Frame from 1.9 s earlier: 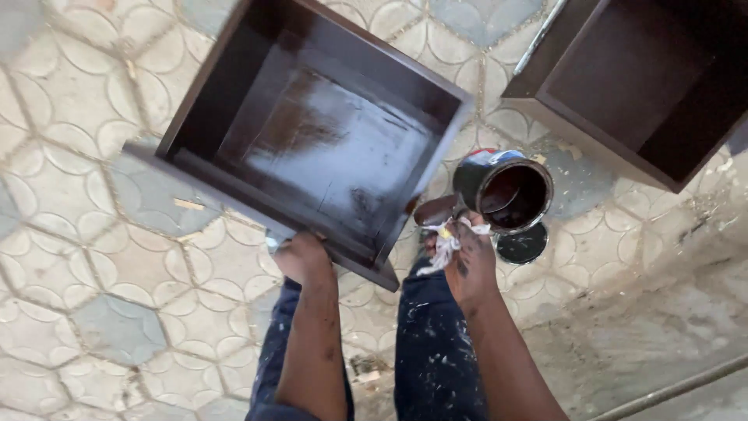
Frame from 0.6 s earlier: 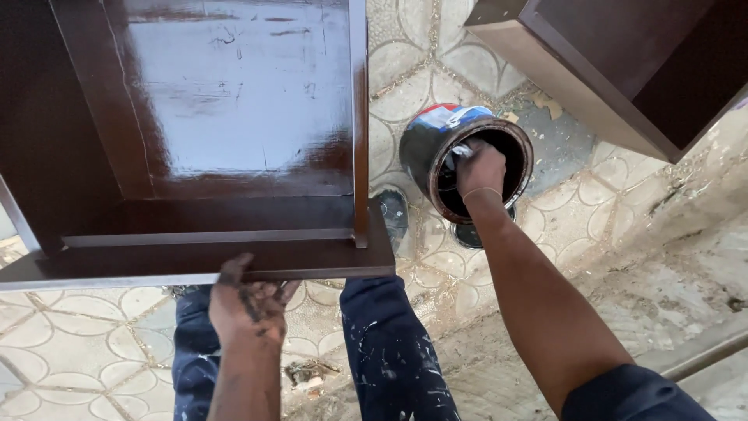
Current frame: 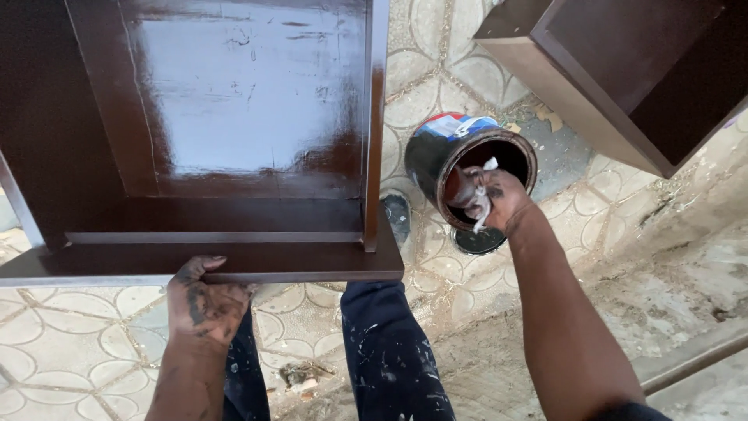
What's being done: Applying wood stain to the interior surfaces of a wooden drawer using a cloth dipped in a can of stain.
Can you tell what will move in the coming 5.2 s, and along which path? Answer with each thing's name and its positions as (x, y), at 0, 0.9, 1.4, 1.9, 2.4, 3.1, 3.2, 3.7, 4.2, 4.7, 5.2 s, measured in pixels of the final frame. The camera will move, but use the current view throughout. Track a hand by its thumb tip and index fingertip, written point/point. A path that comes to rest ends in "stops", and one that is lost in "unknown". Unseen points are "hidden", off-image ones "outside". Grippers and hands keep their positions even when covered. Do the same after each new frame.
glossy dark brown wooden drawer: (208, 123) (194, 128) (187, 121) (180, 95) (182, 101) (190, 98) (189, 96) (189, 87) (188, 93) (171, 94) (168, 95)
stain-soaked white cloth pad: (472, 194) (482, 200) (479, 199) (286, 209) (166, 185) (148, 201) (141, 198) (153, 198) (239, 180) (147, 200) (278, 166)
left hand: (220, 259)/(229, 265) (248, 262)/(243, 264) (259, 250)/(263, 242) (205, 291)/(230, 281) (167, 278)/(180, 276) (184, 285)/(184, 279) (185, 282)/(187, 278) (180, 285)/(181, 280) (185, 290)/(189, 278) (165, 272)/(174, 289) (154, 258)/(167, 287)
right hand: (473, 175)/(472, 178) (478, 179)/(484, 187) (472, 176)/(466, 180) (285, 205)/(280, 192) (156, 184)/(166, 188) (147, 204)/(155, 205) (150, 200)/(152, 207) (157, 198)/(150, 188) (244, 186)/(248, 193) (149, 206)/(135, 212) (268, 180)/(285, 184)

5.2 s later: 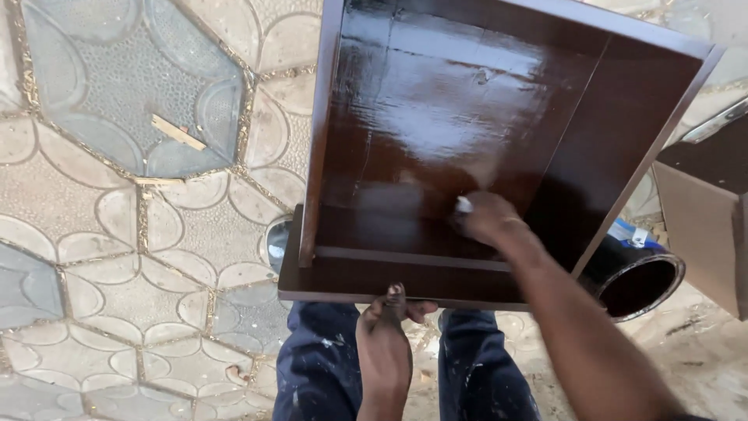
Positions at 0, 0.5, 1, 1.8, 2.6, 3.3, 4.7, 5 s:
glossy dark brown wooden drawer: (479, 152) (475, 151) (459, 159) (445, 155) (445, 157) (456, 170) (416, 143) (416, 143)
stain-soaked white cloth pad: (463, 212) (473, 217) (487, 221) (460, 214) (538, 235) (523, 248) (640, 314) (599, 265)
left hand: (393, 286)/(417, 324) (388, 292)/(407, 328) (399, 295)/(417, 322) (399, 299)/(418, 320) (431, 311)/(432, 318) (469, 322)/(457, 307) (577, 391)/(569, 361) (590, 393)/(573, 365)
right hand: (449, 221)/(460, 229) (471, 226)/(472, 229) (498, 218)/(492, 218) (458, 219)/(458, 225) (551, 232)/(533, 231) (541, 252)/(539, 251) (643, 314)/(644, 308) (605, 266)/(600, 264)

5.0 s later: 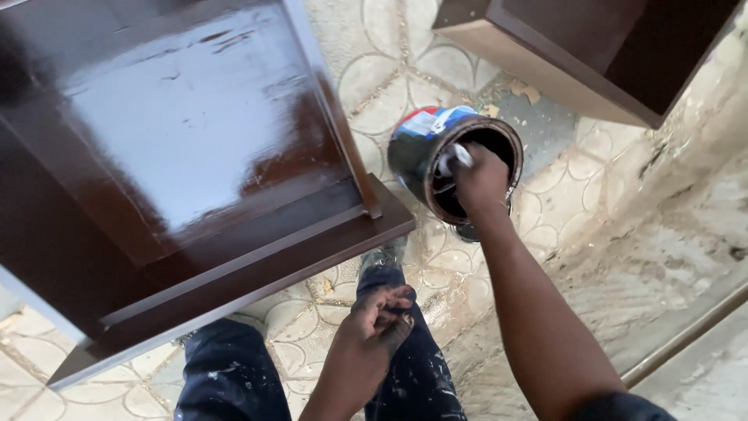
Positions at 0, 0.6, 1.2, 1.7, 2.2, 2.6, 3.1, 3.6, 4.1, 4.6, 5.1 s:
stain-soaked white cloth pad: (453, 161) (462, 173) (460, 188) (458, 185) (462, 179) (468, 194) (457, 188) (461, 180) (452, 152) (464, 174) (455, 191)
left hand: (412, 317)/(410, 291) (410, 301)/(409, 282) (405, 296)/(406, 280) (389, 291)/(397, 286) (380, 298)/(382, 306) (358, 298)/(362, 309) (351, 293)/(362, 283) (380, 273)/(382, 261) (376, 243)/(386, 248) (377, 240)/(385, 239) (381, 224)/(408, 227)
right hand: (456, 160)/(456, 160) (470, 158)/(462, 154) (456, 170)/(458, 181) (463, 169)/(454, 177) (471, 176)/(466, 178) (465, 193)/(457, 186) (464, 165)/(461, 177) (478, 175)/(466, 157) (449, 154)/(453, 154) (478, 161)/(475, 163) (457, 168)/(461, 173)

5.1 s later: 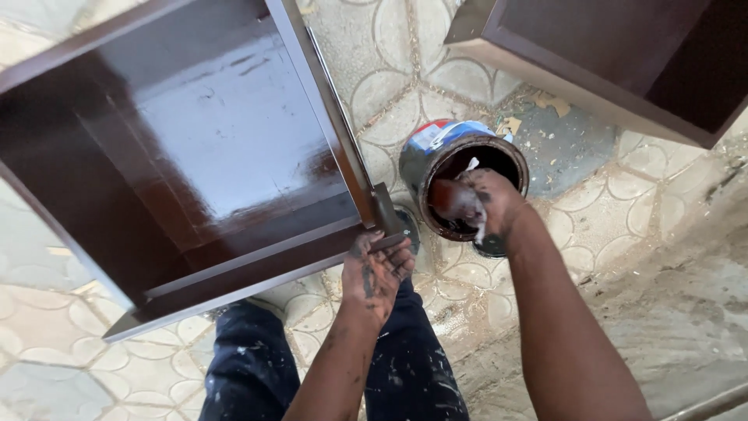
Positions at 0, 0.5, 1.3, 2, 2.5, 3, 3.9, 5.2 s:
glossy dark brown wooden drawer: (205, 170) (182, 162) (178, 161) (161, 173) (155, 182) (151, 187) (153, 192) (150, 186)
stain-soaked white cloth pad: (458, 203) (456, 202) (418, 227) (329, 261) (310, 285) (339, 259) (309, 312) (341, 322)
left hand: (376, 232)/(403, 237) (335, 288)/(348, 290) (311, 306)/(343, 308) (290, 322)/(321, 305) (240, 326)/(307, 296) (238, 336)/(271, 379) (149, 303)/(202, 302) (146, 309)/(195, 297)
right hand: (461, 181)/(464, 186) (462, 181)/(464, 187) (421, 211)/(406, 206) (333, 258)/(326, 267) (315, 273)/(310, 285) (332, 254)/(329, 255) (323, 308)/(304, 314) (345, 308)/(312, 314)

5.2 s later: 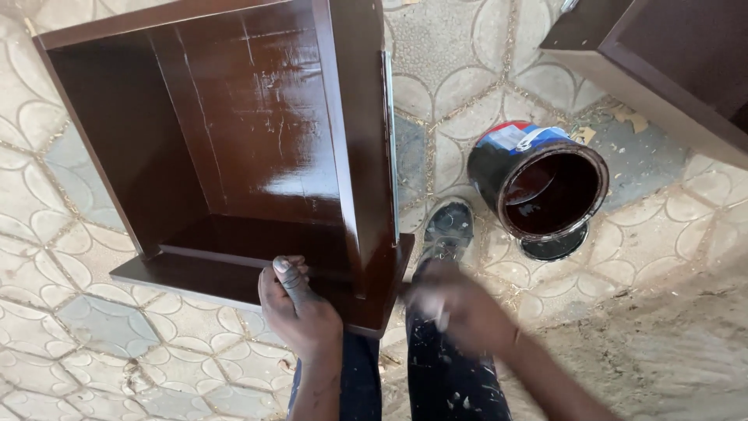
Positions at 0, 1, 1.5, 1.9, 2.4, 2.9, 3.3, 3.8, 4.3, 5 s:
glossy dark brown wooden drawer: (240, 152) (232, 159) (241, 156) (240, 152) (243, 154) (245, 160) (239, 159) (231, 159) (229, 168) (216, 173)
stain-soaked white cloth pad: (425, 301) (400, 284) (425, 247) (418, 368) (397, 321) (439, 271) (407, 115) (400, 128) (394, 88) (389, 32)
left hand: (275, 265)/(304, 260) (278, 259)/(302, 260) (279, 260)/(303, 263) (280, 257)/(301, 264) (284, 256)/(304, 263) (297, 249)/(308, 266) (298, 251)/(320, 244) (292, 247)/(320, 231) (290, 260)/(320, 235) (291, 259)/(320, 233)
right hand: (428, 288)/(400, 290) (397, 286)/(383, 288) (431, 254)/(419, 248) (401, 366)/(400, 344) (396, 301)/(401, 302) (438, 266)/(443, 260) (399, 124)/(412, 101) (415, 134)/(421, 133) (375, 95)/(398, 116) (399, 31)/(386, 31)

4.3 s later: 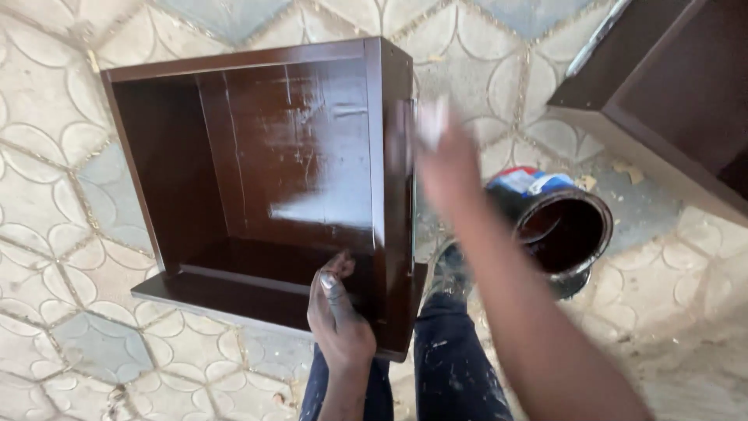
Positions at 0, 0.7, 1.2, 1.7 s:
glossy dark brown wooden drawer: (271, 189) (259, 193) (250, 193) (246, 202)
stain-soaked white cloth pad: (421, 126) (419, 78) (413, 72) (408, 304)
left hand: (323, 276)/(346, 256) (325, 276)/(347, 254) (304, 289)/(337, 260) (293, 303)/(323, 267)
right hand: (405, 131)/(421, 151) (428, 79)/(417, 78) (401, 84)/(415, 62) (411, 312)/(398, 308)

